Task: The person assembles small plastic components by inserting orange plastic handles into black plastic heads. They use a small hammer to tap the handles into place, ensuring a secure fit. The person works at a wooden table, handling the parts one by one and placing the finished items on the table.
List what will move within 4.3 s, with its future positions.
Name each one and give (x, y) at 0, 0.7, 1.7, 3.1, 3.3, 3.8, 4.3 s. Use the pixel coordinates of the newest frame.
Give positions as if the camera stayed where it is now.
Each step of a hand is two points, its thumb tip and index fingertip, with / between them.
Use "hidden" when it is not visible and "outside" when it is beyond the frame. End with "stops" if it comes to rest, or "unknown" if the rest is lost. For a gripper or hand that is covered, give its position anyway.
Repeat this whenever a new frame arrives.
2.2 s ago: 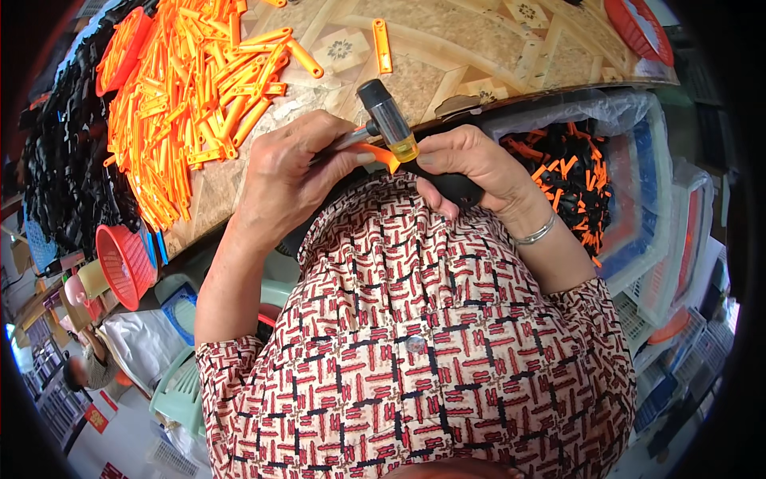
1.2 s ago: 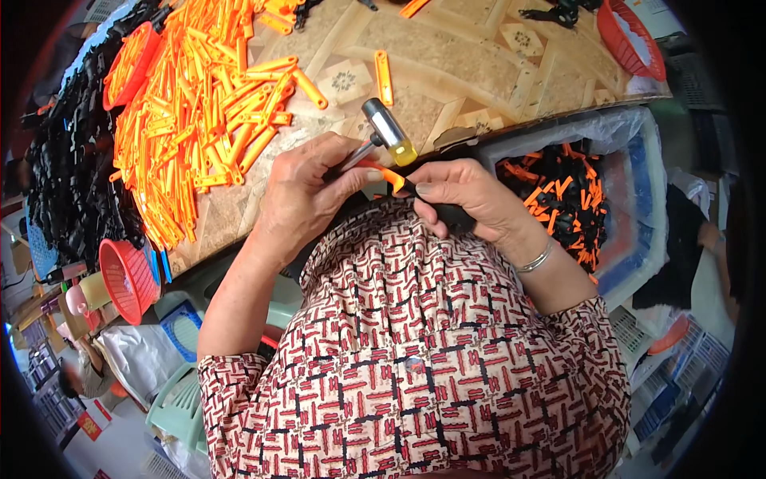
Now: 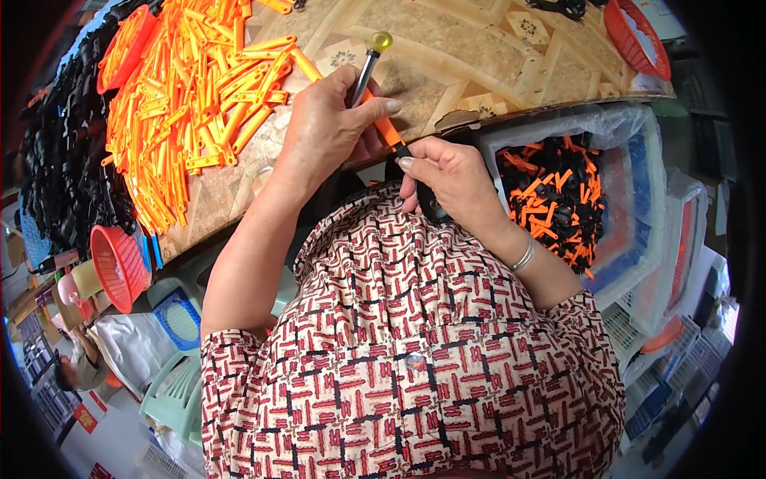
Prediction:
small hammer with yellow and black tips: (359, 91) (376, 87) (344, 109) (292, 61) (303, 81) outside (262, 36)
black spoon head: (424, 192) (424, 187) (428, 174) hidden hidden hidden hidden
orange handle piece: (388, 131) (389, 124) (391, 115) hidden hidden hidden hidden
orange handle piece: (371, 98) (384, 117) (389, 111) hidden hidden hidden hidden
black spoon head: hidden hidden hidden hidden hidden (441, 44) (419, 53)
left hand: (396, 104)/(377, 102) (399, 110)/(371, 102) (321, 140)/(344, 95) (311, 71)/(292, 54) (317, 80)/(304, 64) outside (280, 42)/(282, 26)
right hand: (403, 162)/(400, 173) (400, 137)/(399, 163) (399, 128)/(399, 148) outside outside (452, 24)/(428, 18) (407, 40)/(387, 29)

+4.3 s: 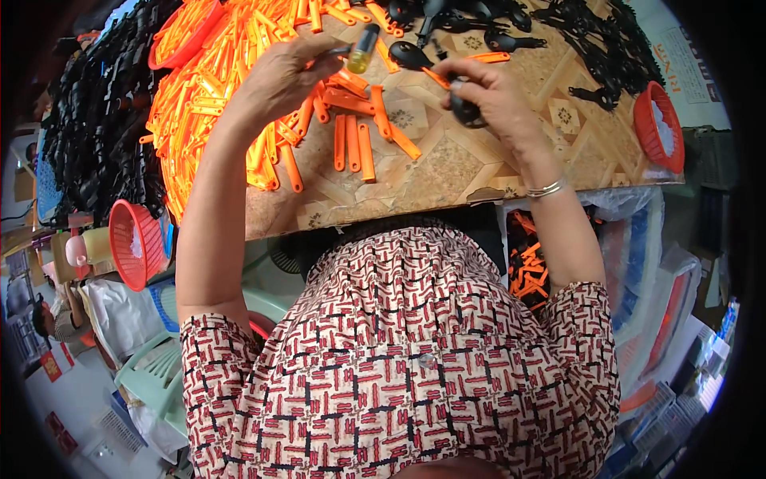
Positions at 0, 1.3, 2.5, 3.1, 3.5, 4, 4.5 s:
small hammer with yellow and black tips: (323, 55) (357, 119) (346, 154) (349, 147) (348, 130) (360, 131) (368, 135)
black spoon head: (462, 101) (472, 144) (473, 140) (471, 142) (468, 140) (446, 158) (441, 167)
orange handle piece: (366, 153) (366, 153) (366, 153) (374, 161) (378, 149) (384, 131) (385, 142)
left hand: (339, 66)/(343, 49) (369, 116)/(376, 92) (350, 154)/(376, 135) (355, 153)/(368, 137) (349, 137)/(357, 124) (367, 141)/(385, 119) (375, 146)/(385, 127)
right hand: (454, 87)/(438, 73) (470, 140)/(463, 125) (472, 135)/(464, 121) (472, 135)/(463, 120) (470, 135)/(460, 119) (437, 147)/(427, 140) (430, 158)/(420, 156)

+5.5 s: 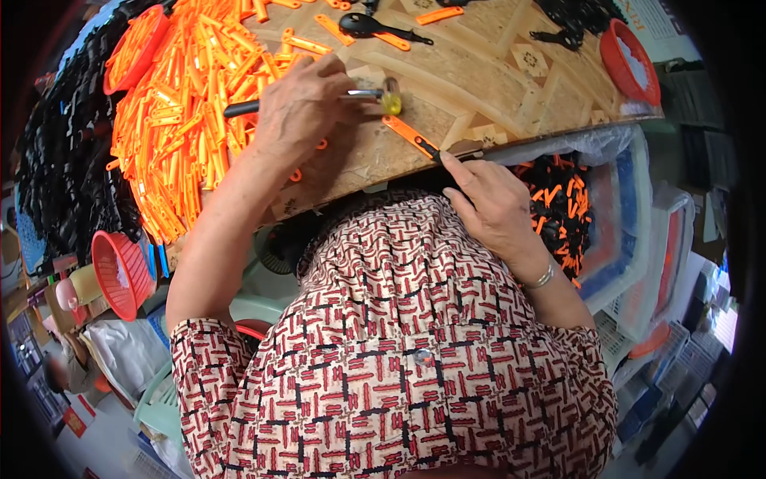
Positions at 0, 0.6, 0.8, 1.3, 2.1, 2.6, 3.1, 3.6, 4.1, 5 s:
small hammer with yellow and black tips: (329, 98) (397, 127) (399, 127) (401, 126) (400, 127) (387, 158) (374, 141) (341, 144) (272, 192) (226, 169)
black spoon head: (445, 160) (440, 168) (440, 167) (441, 171) (445, 175) (436, 174) (426, 160) (436, 157) hidden hidden
orange handle piece: (409, 135) (422, 155) (422, 155) (424, 157) (430, 160) (416, 145) (404, 134) (405, 135) hidden hidden
orange handle piece: hidden (420, 152) (420, 152) (421, 153) (427, 157) (415, 144) (403, 133) (401, 133) hidden hidden
black pasta server head: (371, 28) (371, 28) (371, 28) (371, 28) (371, 28) (371, 28) (371, 28) (371, 28) (371, 28) (416, 37)
left hand: (347, 100)/(353, 81) (407, 147)/(416, 130) (409, 146)/(411, 131) (416, 146)/(413, 133) (423, 144)/(429, 128) (367, 177)/(389, 143) (335, 171)/(360, 138) (337, 171)/(354, 136) (294, 188)/(296, 153) (259, 161)/(244, 113)
right hand: (453, 191)/(448, 155) (446, 193)/(444, 170) (447, 194)/(444, 170) (447, 195)/(446, 168) (450, 201)/(441, 166) (443, 198)/(441, 169) (435, 182)/(430, 156) (442, 175)/(435, 144) (533, 128)/(533, 109) (444, 34)/(439, 25)

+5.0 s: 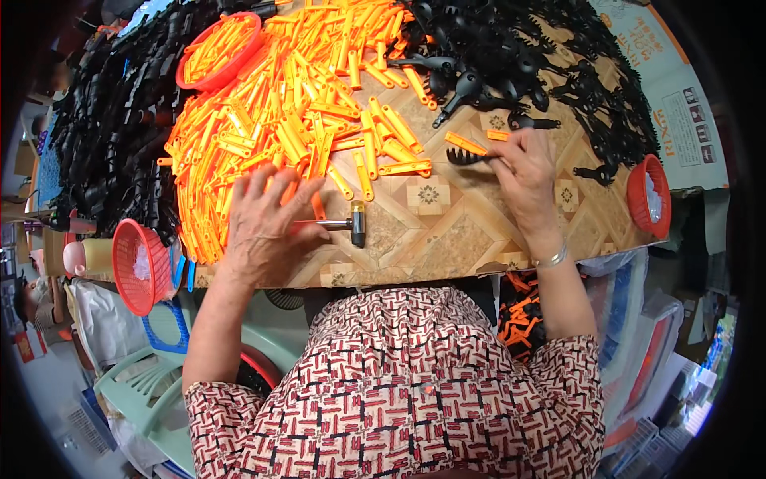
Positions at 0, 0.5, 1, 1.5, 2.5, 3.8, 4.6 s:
black pasta server head: (473, 157) (466, 240) (474, 231) (500, 231) (455, 273) (568, 213) (571, 237)
orange handle piece: hidden hidden hidden hidden (431, 261) (548, 168) (532, 185)
black pasta server head: (461, 92) (461, 92) (461, 92) (461, 92) (461, 92) (461, 92) (503, 172)
left hand: (317, 223)/(318, 179) (411, 57)/(403, 27) (379, 153)/(404, 130) (397, 188)/(397, 177) (405, 248)/(421, 238) (397, 191)/(413, 161) (444, 192)/(466, 177)
right hand: (495, 159)/(495, 152) (479, 242)/(479, 233) (484, 228)/(486, 211) (498, 225)/(529, 198) (447, 257)/(421, 247) (554, 210)/(564, 197) (508, 170)/(499, 153)

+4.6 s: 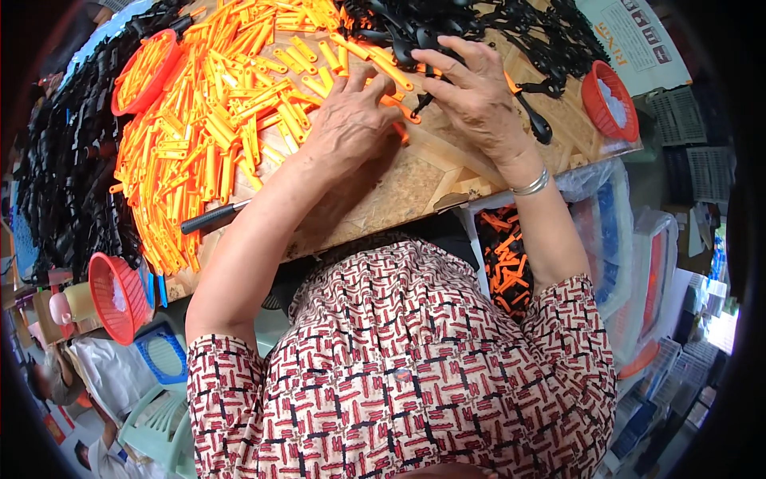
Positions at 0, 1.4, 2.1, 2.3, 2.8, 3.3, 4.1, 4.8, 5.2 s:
black pasta server head: (431, 91) (397, 177) (497, 117) (497, 124) (495, 143) stops
orange handle piece: (397, 127) (370, 174) (466, 93) (459, 81) (459, 101) stops
orange handle piece: hidden hidden (338, 154) (333, 153) (292, 130) (326, 100) (329, 113) (344, 100) (350, 139)
black pasta server head: hidden hidden hidden hidden hidden hidden hidden (427, 106) (401, 155)
left hand: (384, 135)/(400, 113) (355, 174)/(370, 160) (318, 155)/(334, 137) (319, 160)/(326, 145) (276, 131)/(285, 115) (309, 107)/(299, 68) (324, 128)/(319, 113) (335, 109)/(336, 96) (336, 147)/(348, 128)
right hand: (440, 91)/(424, 77) (400, 179)/(392, 173) (492, 116)/(501, 95) (463, 89)/(468, 70) (435, 42)/(416, 34) (431, 50)/(435, 50) (389, 4)/(389, 10) (418, 89)/(408, 98) (388, 147)/(378, 158)

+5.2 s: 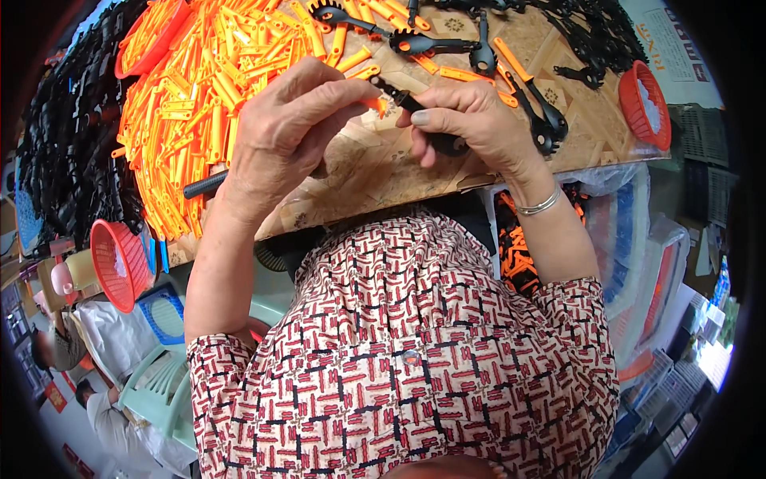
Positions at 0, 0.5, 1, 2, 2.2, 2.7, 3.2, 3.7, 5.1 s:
orange handle piece: (371, 103) (375, 125) (386, 143) hidden hidden hidden hidden (489, 42) (489, 42)
black pasta server head: (429, 126) (421, 146) (425, 149) (558, 89) stops
black pasta server head: (424, 44) (424, 44) (424, 44) (442, 59) (449, 45) (454, 46) (470, 28) (550, 126) (457, 143)
black pasta server head: (339, 17) (339, 17) (339, 17) (361, 56) (354, 35) (404, 80) (416, 84) hidden (291, 21)
orange handle piece: hidden hidden hidden hidden hidden (351, 207) (351, 207) (346, 196) (338, 139)
orange handle piece: hidden hidden hidden hidden hidden (360, 162) (360, 162) (360, 162) (376, 84)
left hand: (354, 111)/(370, 90) (357, 128)/(374, 112) (375, 138)/(386, 108) (373, 86)/(375, 67) (407, 85)/(417, 65) (416, 95)/(412, 60) (408, 98)/(412, 78) (342, 223)/(373, 200) (375, 78)/(370, 68)
right hand: (413, 116)/(401, 126) (400, 139)/(390, 147) (422, 156)/(411, 142) (447, 29)/(449, 35) (458, 27)/(467, 26) (469, 21)/(469, 27) outside (561, 106)/(564, 88) (452, 123)/(442, 112)

